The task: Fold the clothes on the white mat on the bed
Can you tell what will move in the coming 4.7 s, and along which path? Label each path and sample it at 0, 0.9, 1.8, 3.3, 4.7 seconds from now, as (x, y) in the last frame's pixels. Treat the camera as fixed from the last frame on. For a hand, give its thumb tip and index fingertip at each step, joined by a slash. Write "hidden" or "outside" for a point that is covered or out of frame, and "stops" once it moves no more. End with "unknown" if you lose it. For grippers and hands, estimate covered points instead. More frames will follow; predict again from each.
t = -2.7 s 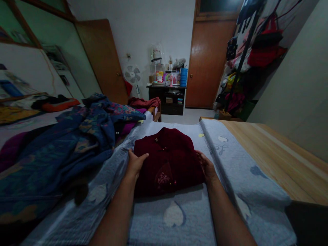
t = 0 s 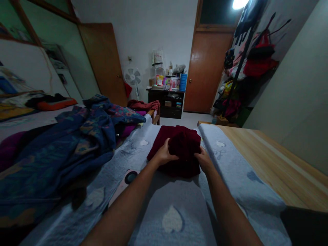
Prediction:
dark red sweater: (177, 150) (172, 182) (168, 184) (176, 183) (179, 184)
left hand: (179, 159)/(171, 138) (136, 202)/(141, 201) (139, 176)/(141, 161) (170, 197)/(170, 178) (158, 178)/(162, 166)
right hand: (194, 156)/(191, 144) (211, 204)/(203, 203) (186, 183)/(189, 167) (204, 172)/(206, 160) (184, 186)/(186, 176)

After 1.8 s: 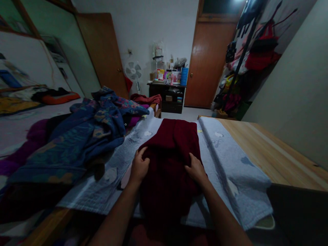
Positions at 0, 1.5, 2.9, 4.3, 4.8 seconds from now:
dark red sweater: (171, 165) (178, 165) (181, 166) stops
left hand: (146, 158)/(147, 146) (173, 176)/(173, 161) (162, 160)/(165, 150) (169, 168)/(170, 161) (169, 168)/(170, 161)
right hand: (187, 166)/(189, 153) (202, 155)/(204, 146) (185, 168)/(187, 161) (189, 166)/(187, 164) (188, 163)/(188, 164)

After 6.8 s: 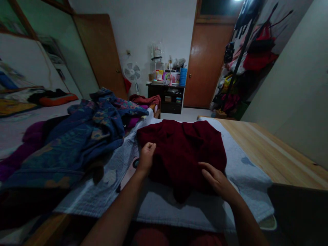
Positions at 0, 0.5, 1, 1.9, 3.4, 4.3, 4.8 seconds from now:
dark red sweater: (181, 156) (178, 150) (174, 147) (172, 146) (178, 145) (176, 147) (180, 147)
right hand: (202, 171)/(198, 165) (206, 164)/(201, 162) (188, 135)/(185, 134) (174, 157)/(171, 154) (180, 171)/(186, 153) (190, 160)/(193, 151) unknown

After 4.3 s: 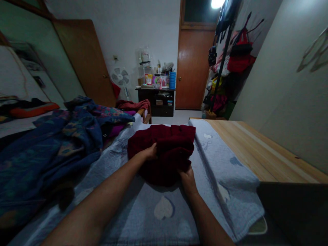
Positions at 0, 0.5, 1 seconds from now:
dark red sweater: (164, 153) (167, 153) (176, 152)
left hand: (158, 158)/(163, 146) (161, 147)/(164, 144) (159, 143)/(163, 141)

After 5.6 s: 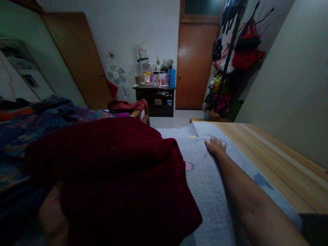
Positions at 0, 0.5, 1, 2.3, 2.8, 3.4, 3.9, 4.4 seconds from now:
dark red sweater: hidden (143, 188) (141, 196) (156, 173) (159, 173) (171, 162) (172, 175) (173, 177)
right hand: (206, 141)/(211, 139) (205, 145)/(205, 139) (178, 203)/(183, 172) (193, 161)/(197, 152) (186, 187)/(194, 164) (222, 132)/(219, 126) (225, 149)/(225, 138) (184, 206)/(185, 175)

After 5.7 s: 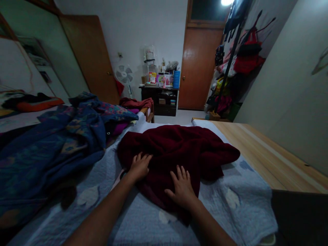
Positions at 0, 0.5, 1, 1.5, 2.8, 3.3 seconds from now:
left hand: (146, 167)/(153, 156) (151, 162)/(152, 159) (159, 154)/(161, 153) (166, 166)/(166, 160) (150, 147)/(147, 143) (157, 167)/(156, 158)
right hand: (165, 191)/(170, 171) (165, 188)/(170, 172) (170, 183)/(172, 170) (172, 183)/(172, 178) (179, 172)/(177, 162) (177, 171)/(179, 154)

